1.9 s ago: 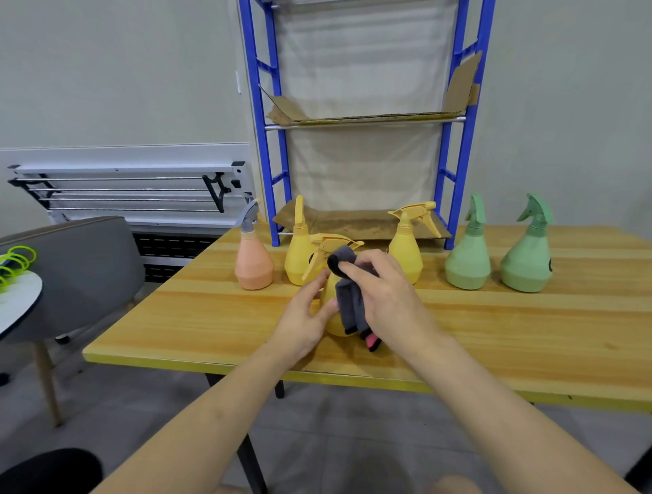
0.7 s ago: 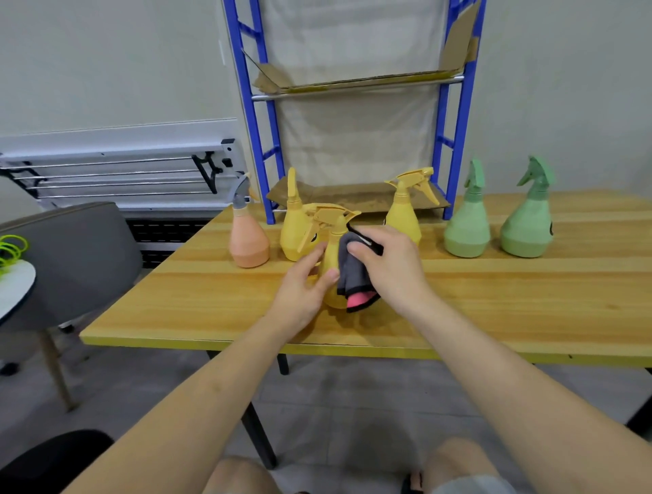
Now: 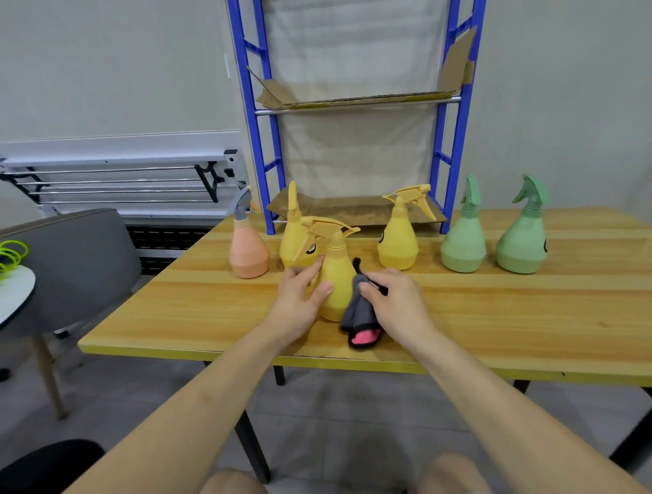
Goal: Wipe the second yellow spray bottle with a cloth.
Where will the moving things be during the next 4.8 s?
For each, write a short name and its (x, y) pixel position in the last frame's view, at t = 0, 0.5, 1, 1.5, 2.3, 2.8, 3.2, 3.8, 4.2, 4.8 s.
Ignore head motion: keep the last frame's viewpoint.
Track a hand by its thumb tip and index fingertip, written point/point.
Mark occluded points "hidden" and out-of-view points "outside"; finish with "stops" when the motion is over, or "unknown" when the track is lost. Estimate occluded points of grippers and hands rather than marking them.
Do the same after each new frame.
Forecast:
gray and pink cloth: (362, 309) (356, 295) (356, 287) (363, 304) (346, 292) (353, 304) (358, 315) (361, 313) (355, 296) (355, 296)
right hand: (363, 284)/(356, 283) (355, 268)/(347, 255) (354, 255)/(345, 255) (360, 270)/(352, 261) (344, 257)/(337, 242) (355, 268)/(346, 255) (361, 285)/(355, 269) (362, 283)/(351, 272) (353, 260)/(345, 245) (352, 262)/(341, 254)

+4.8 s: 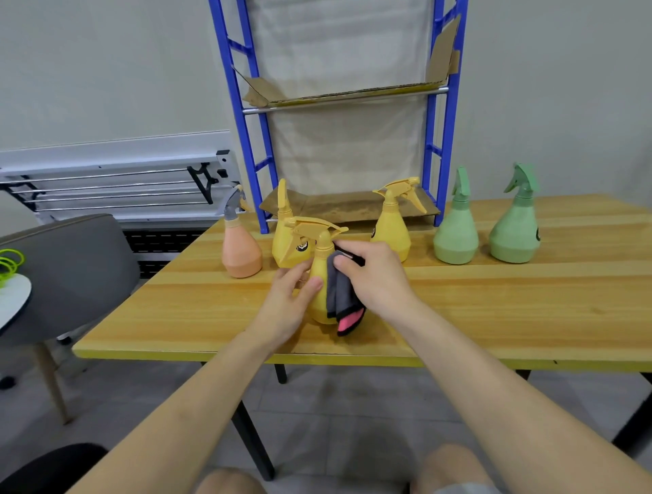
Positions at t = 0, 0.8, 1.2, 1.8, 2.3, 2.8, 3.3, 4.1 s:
yellow spray bottle: (321, 275) (322, 276) (327, 274) (321, 272) (316, 276) (322, 277) (305, 276) (305, 272)
gray and pink cloth: (344, 291) (346, 301) (358, 322) (366, 317) (345, 300) (349, 309) (335, 307) (320, 315)
left hand: (320, 277)/(316, 258) (321, 282)/(316, 255) (323, 278)/(316, 252) (316, 236)/(300, 234) (306, 243)/(313, 249) (318, 236)/(313, 248) (283, 236)/(299, 241) (291, 239)/(300, 257)
right hand: (340, 257)/(330, 250) (339, 266)/(331, 250) (358, 303)/(351, 301) (356, 324)/(363, 292) (353, 301)/(355, 270) (349, 306)/(343, 288) (334, 297)/(332, 277) (318, 316)/(324, 277)

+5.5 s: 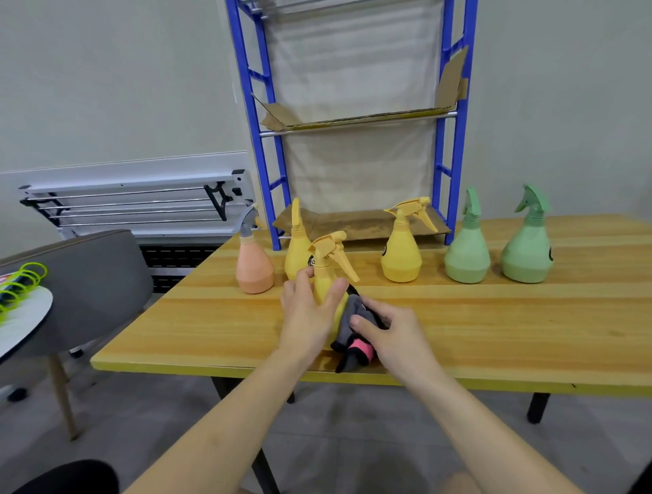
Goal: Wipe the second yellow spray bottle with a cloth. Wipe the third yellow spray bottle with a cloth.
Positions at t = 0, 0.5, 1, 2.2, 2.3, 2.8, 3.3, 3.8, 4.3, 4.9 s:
yellow spray bottle: (326, 285) (326, 292) (331, 290) (341, 275) (344, 277) (355, 269) (363, 248) (366, 242) stops
yellow spray bottle: (401, 247) (401, 247) (401, 247) (401, 247) (401, 247) (401, 247) (401, 247) (401, 247) (402, 250) (405, 266)
gray and pink cloth: (354, 330) (346, 326) (352, 320) (359, 302) (365, 314) (381, 320) (428, 311) (430, 308) (442, 306) (456, 310)
left hand: (339, 276)/(321, 268) (316, 275)/(329, 274) (323, 275)/(320, 270) (333, 282)/(329, 264) (331, 281)/(330, 262) (357, 280)/(335, 253) (361, 259)/(342, 238) (364, 256)/(362, 243) (406, 196)/(409, 181) (413, 209)/(409, 225)
right hand: (352, 318)/(357, 291) (341, 308)/(343, 284) (350, 299)/(353, 277) (356, 285)/(360, 259) (363, 302)/(363, 285) (384, 311)/(382, 311) (439, 300)/(433, 303) (426, 313)/(423, 288) (442, 306)/(435, 291) (456, 304)/(450, 292)

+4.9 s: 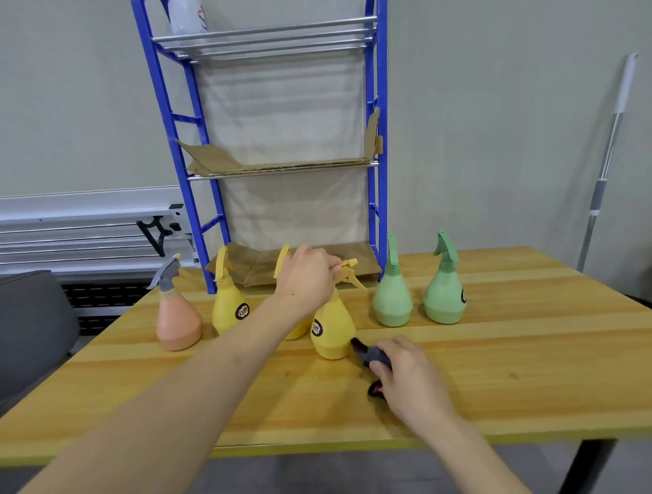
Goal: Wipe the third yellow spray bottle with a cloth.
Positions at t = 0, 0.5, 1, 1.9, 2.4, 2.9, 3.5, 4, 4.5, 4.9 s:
yellow spray bottle: (331, 316) (312, 345) stops
gray and pink cloth: (374, 364) (362, 344) (352, 328) (324, 327) (336, 362) (318, 349) (321, 350) (322, 350) (326, 354) (335, 380)
left hand: (332, 263)/(327, 281) (314, 285)/(315, 299) (311, 340)/(286, 304) (313, 337)/(296, 304) (315, 338)/(298, 306) (308, 339)/(308, 318) (311, 338)/(298, 307) stops
right hand: (373, 358)/(370, 344) (359, 338)/(362, 314) (354, 315)/(359, 300) (328, 321)/(319, 292) (349, 339)/(352, 303) (327, 343)/(306, 316) (329, 337)/(310, 305) (331, 331)/(318, 297) (339, 336)/(330, 301) (345, 354)/(330, 325)

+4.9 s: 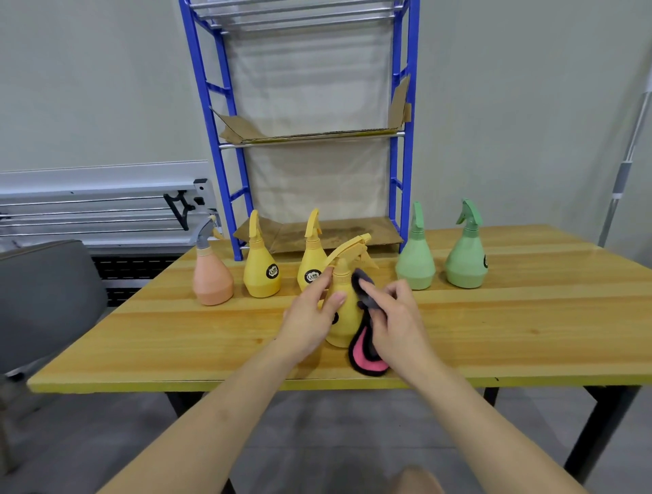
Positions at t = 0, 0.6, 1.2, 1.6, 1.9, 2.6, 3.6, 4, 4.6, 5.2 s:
gray and pink cloth: (366, 326) (377, 319) (391, 330) (380, 312) (383, 320) (360, 319) (339, 286) (344, 292) (352, 297) (358, 300)
left hand: (345, 287)/(328, 263) (341, 288)/(330, 262) (337, 291)/(335, 266) (347, 287)/(333, 271) (328, 283)/(320, 265) (320, 246)/(327, 239) (315, 241)/(331, 240) (319, 238)/(335, 237) stops
right hand: (375, 304)/(362, 276) (388, 302)/(378, 274) (395, 300)/(380, 278) (388, 280)/(377, 252) (390, 290)/(375, 267) (370, 291)/(359, 265) (344, 281)/(335, 246) (349, 285)/(343, 249) (362, 279)/(355, 248) (365, 281)/(357, 253)

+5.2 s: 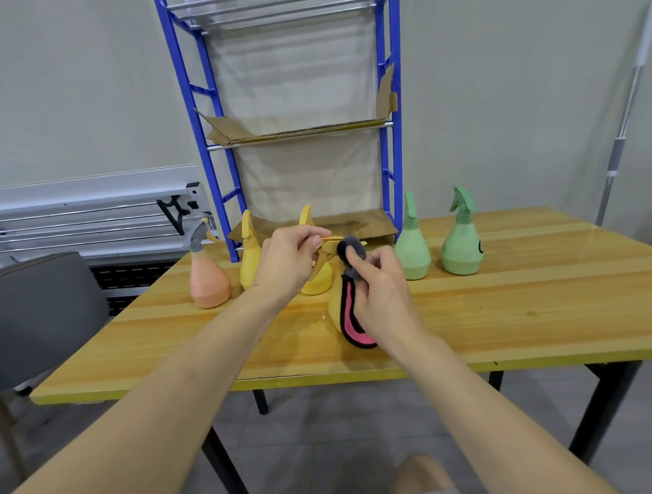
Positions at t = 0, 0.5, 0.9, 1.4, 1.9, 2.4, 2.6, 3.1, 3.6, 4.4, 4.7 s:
yellow spray bottle: (339, 292) (343, 289) (354, 280) (346, 287) (342, 284) (337, 285) (337, 285) (331, 287) (323, 294) stops
gray and pink cloth: (352, 293) (343, 302) (331, 324) (362, 311) (367, 294) (364, 317) (368, 318) (355, 312) (347, 308) (341, 316) (350, 335)
left hand: (314, 232)/(329, 231) (319, 232)/(330, 229) (320, 232)/(332, 228) (320, 231)/(333, 231) (317, 249)/(317, 233) (327, 279)/(324, 267) (335, 266)/(324, 256) (331, 269)/(321, 256) (324, 276)/(319, 261) (323, 282)/(316, 272) (312, 280)/(309, 267)
right hand: (358, 274)/(349, 246) (351, 279)/(340, 249) (334, 315)/(318, 291) (370, 290)/(360, 264) (378, 267)/(371, 246) (361, 291)/(352, 289) (362, 293)/(355, 278) (351, 284)/(344, 281) (343, 278)/(335, 276) (342, 282)/(328, 282) (359, 314)/(344, 319)

